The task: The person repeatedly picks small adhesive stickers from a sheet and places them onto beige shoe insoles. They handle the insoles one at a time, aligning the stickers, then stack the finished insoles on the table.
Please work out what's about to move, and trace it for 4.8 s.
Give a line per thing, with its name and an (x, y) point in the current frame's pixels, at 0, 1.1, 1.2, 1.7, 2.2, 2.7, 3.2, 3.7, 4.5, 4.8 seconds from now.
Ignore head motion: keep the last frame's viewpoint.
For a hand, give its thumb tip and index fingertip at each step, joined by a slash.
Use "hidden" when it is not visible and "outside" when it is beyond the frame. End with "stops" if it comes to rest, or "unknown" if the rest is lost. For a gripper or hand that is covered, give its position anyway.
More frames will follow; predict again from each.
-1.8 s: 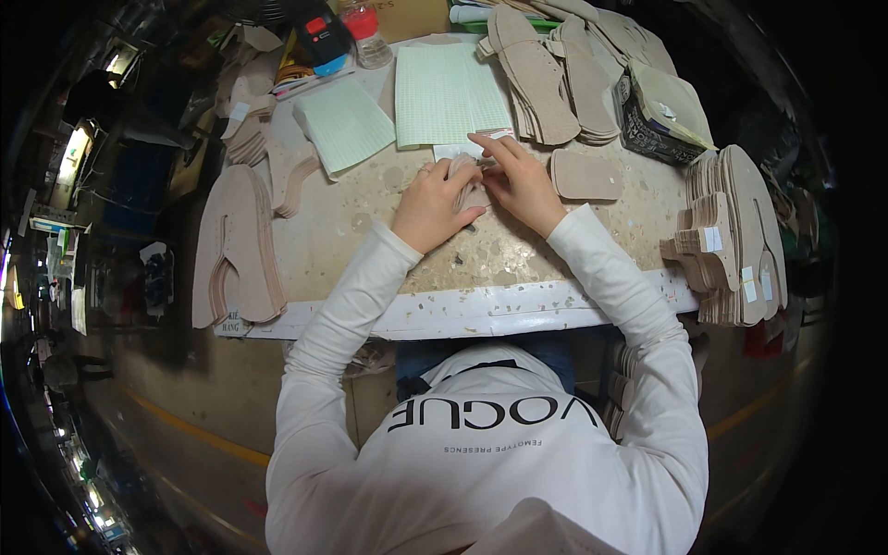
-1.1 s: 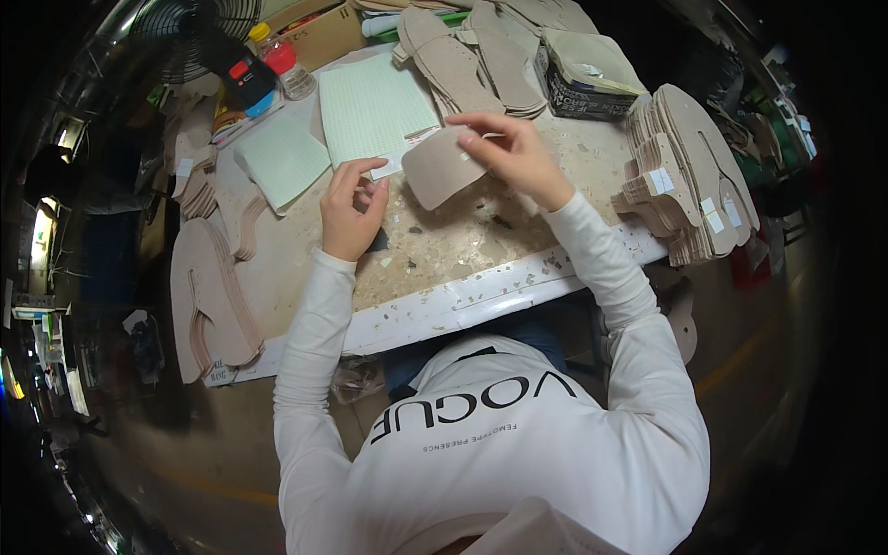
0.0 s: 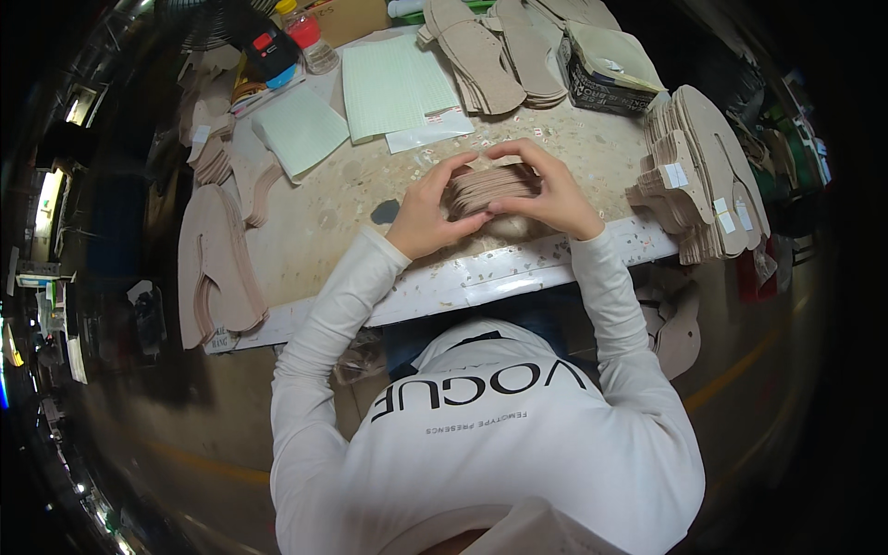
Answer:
small stack of rounded beige pieces: (491, 189) (453, 188) (365, 196) (279, 236) (279, 236) (279, 236) (279, 236) (279, 236) (299, 232) (218, 213)
stack of large U-shaped beige shoe pieces: (215, 261) (215, 261) (215, 261) (215, 261) (228, 253) (228, 248) (199, 285) (267, 365) (452, 321) (451, 317)
left hand: (488, 222)/(474, 154) (462, 206)/(437, 166) (382, 195)/(354, 166) (261, 209)/(247, 205) (200, 205)/(200, 211) (204, 201)/(203, 207) (146, 282)/(131, 271) (226, 420)/(155, 343) (287, 235)/(277, 234) (207, 228)/(209, 225)
right hand: (500, 199)/(493, 152) (525, 178)/(504, 159) (510, 194)/(500, 172) (501, 213)/(491, 198) (502, 210)/(493, 203) (503, 206)/(492, 201) (501, 195)/(488, 191) (387, 382)/(249, 246) (487, 319)/(461, 254) (487, 319)/(460, 257)

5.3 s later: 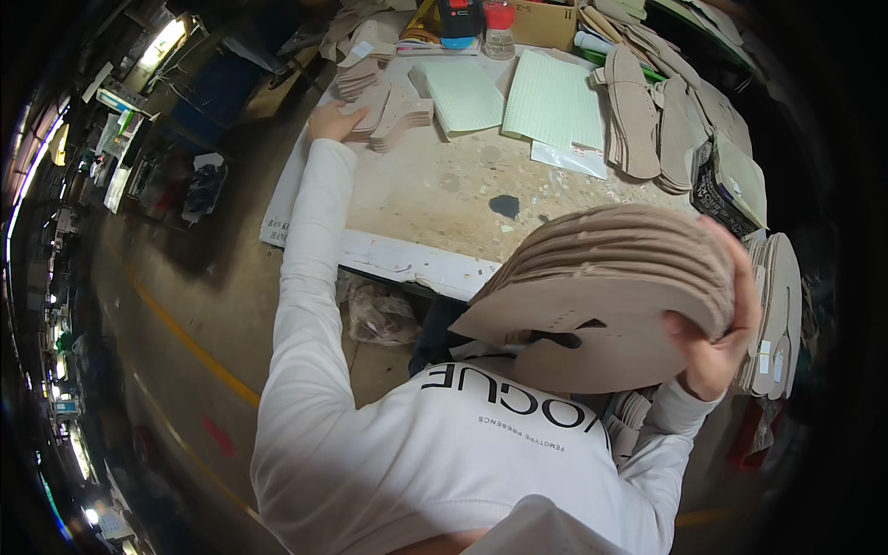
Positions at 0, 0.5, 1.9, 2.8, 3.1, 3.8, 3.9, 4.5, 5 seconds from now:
stack of large U-shaped beige shoe pieces: (604, 298) (595, 215) (532, 208) (543, 204) stops
Y-shaped perforated beige piece: (401, 110) (401, 110) (401, 110) (480, 129) (560, 195) (519, 226) (500, 193) (487, 180) (369, 73)
left hand: (367, 110)/(348, 106) (342, 149)/(357, 146) (436, 269)/(465, 216) (476, 167)/(472, 145) (535, 252)/(543, 224) (526, 232)/(534, 233) (492, 196)/(504, 187) (479, 192)/(500, 182) (358, 80)/(357, 76)
right hand: (660, 316)/(704, 223) (648, 212)/(635, 110) (603, 246)/(602, 229) (577, 219)/(560, 206) (581, 173)/(559, 179) (536, 194)/(516, 189) (556, 174)/(531, 166) (557, 181)/(545, 207) (616, 178)/(603, 182)

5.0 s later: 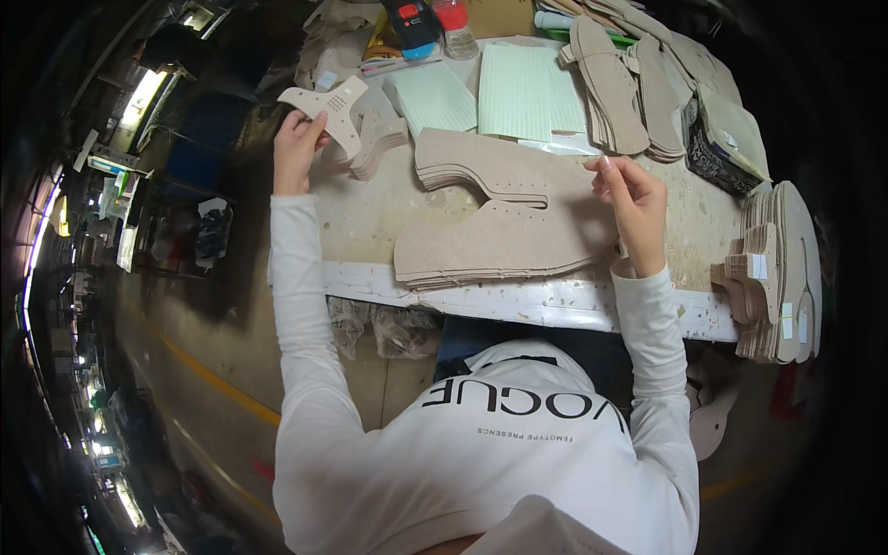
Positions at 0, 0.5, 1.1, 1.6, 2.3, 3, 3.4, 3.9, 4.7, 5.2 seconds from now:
Y-shaped perforated beige piece: (333, 107) (375, 132) stops
pale green sticker sheet: (433, 100) (433, 100) (394, 57) (520, 196) (554, 202) (551, 210) (545, 212) stops
left hand: (326, 114)/(325, 110) (376, 110)/(355, 107) (377, 48)/(370, 49) (521, 156)/(517, 155) (554, 159)/(546, 163) (555, 165)/(550, 168) (553, 169)/(548, 171) (560, 163)/(560, 169) (560, 175)/(557, 173) (549, 177)/(544, 175)
right hand: (600, 162)/(588, 168) (608, 174)/(598, 179) (630, 166)/(619, 169) (577, 157)/(564, 145) (596, 161)/(595, 159) (589, 159)/(589, 147) (576, 170)/(569, 131) (581, 161)/(580, 125) (577, 169)/(570, 122) (575, 167)/(572, 115)

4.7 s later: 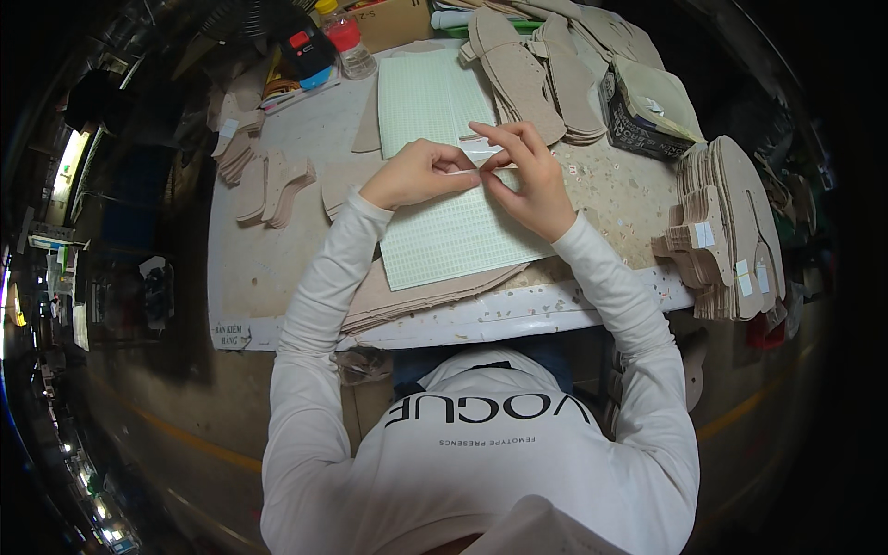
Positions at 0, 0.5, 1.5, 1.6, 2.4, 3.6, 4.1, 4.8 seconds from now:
pale green sticker sheet: (463, 229) (460, 227) (409, 123) stops
left hand: (473, 184)/(471, 181) (463, 188)/(458, 185) (363, 109)/(357, 84) (417, 218)/(416, 182) (488, 259)/(491, 225) (481, 250)/(491, 214) (500, 276)/(497, 236) (506, 274)/(499, 242)
right hand: (490, 175)/(473, 129) (487, 173)/(474, 122) (512, 172)/(506, 162) (515, 204)/(517, 200) (551, 193)/(556, 187) (547, 199)/(549, 189) (550, 200)/(550, 185) (546, 202)/(545, 168)

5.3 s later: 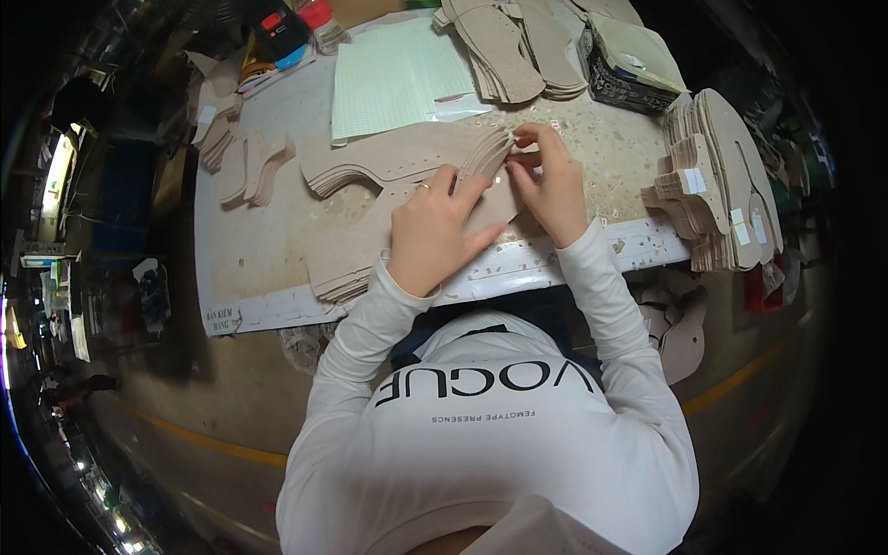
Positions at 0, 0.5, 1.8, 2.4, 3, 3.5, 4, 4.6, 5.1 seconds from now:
stack of large U-shaped beige shoe pieces: (409, 197) (407, 197) (404, 197) (412, 198) (391, 203) (396, 247) (422, 173) stops
pale green sticker sheet: (383, 86) (383, 86) (383, 86) (380, 80) (181, 100) (419, 155) (454, 241) stops
left hand: (490, 224)/(485, 183) (464, 206)/(474, 175) (461, 205)/(457, 194) (336, 78)/(329, 85) (133, 102)/(145, 90) (375, 118)/(378, 113) (426, 184)/(426, 160) (430, 185)/(425, 177) (430, 191)/(426, 185)
right hand: (521, 167)/(519, 126) (509, 175)/(500, 101) (538, 164)/(508, 175) (504, 208)/(506, 185) (360, 255)/(339, 216) (403, 288)/(383, 278) (502, 166)/(497, 153) (502, 171)/(501, 157) (492, 180)/(490, 157)

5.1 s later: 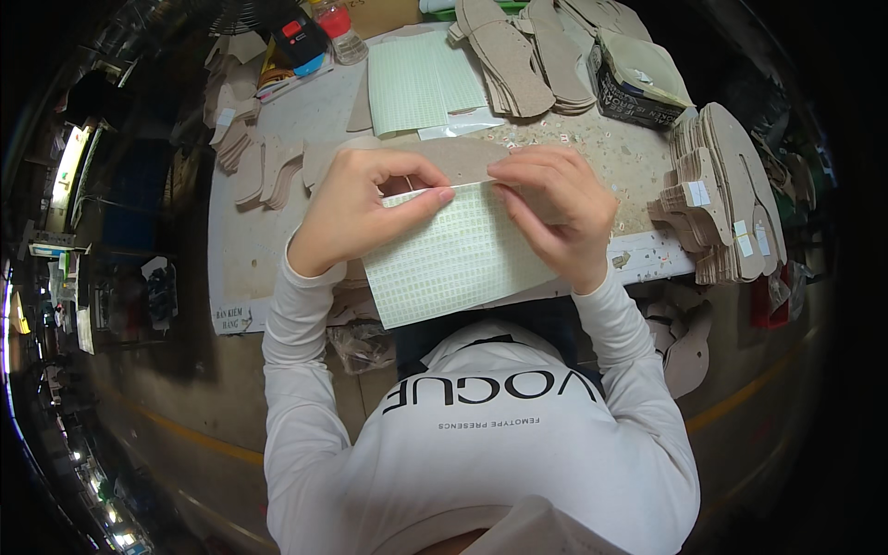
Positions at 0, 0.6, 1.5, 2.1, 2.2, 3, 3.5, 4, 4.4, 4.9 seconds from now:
stack of large U-shaped beige shoe pieces: (437, 173) (437, 173) (437, 173) (415, 213) stops
pale green sticker sheet: (461, 250) (473, 254) (404, 72) (405, 84) stops
left hand: (443, 199)/(439, 193) (458, 199)/(455, 193) (363, 81)/(364, 78) (469, 248)/(468, 219) (499, 245)/(493, 215) (486, 233)/(496, 203) (501, 240)/(498, 214) (500, 234)/(493, 217) (492, 237)/(497, 216) (501, 237)/(501, 213)
right hand: (502, 190)/(501, 167) (494, 197)/(485, 151) (541, 176)/(556, 130) (517, 185)/(522, 178) (512, 186)/(516, 179) (515, 186)/(516, 179) (516, 189)/(517, 178) (534, 174)/(538, 163) (519, 190)/(519, 176) (515, 196)/(516, 175)

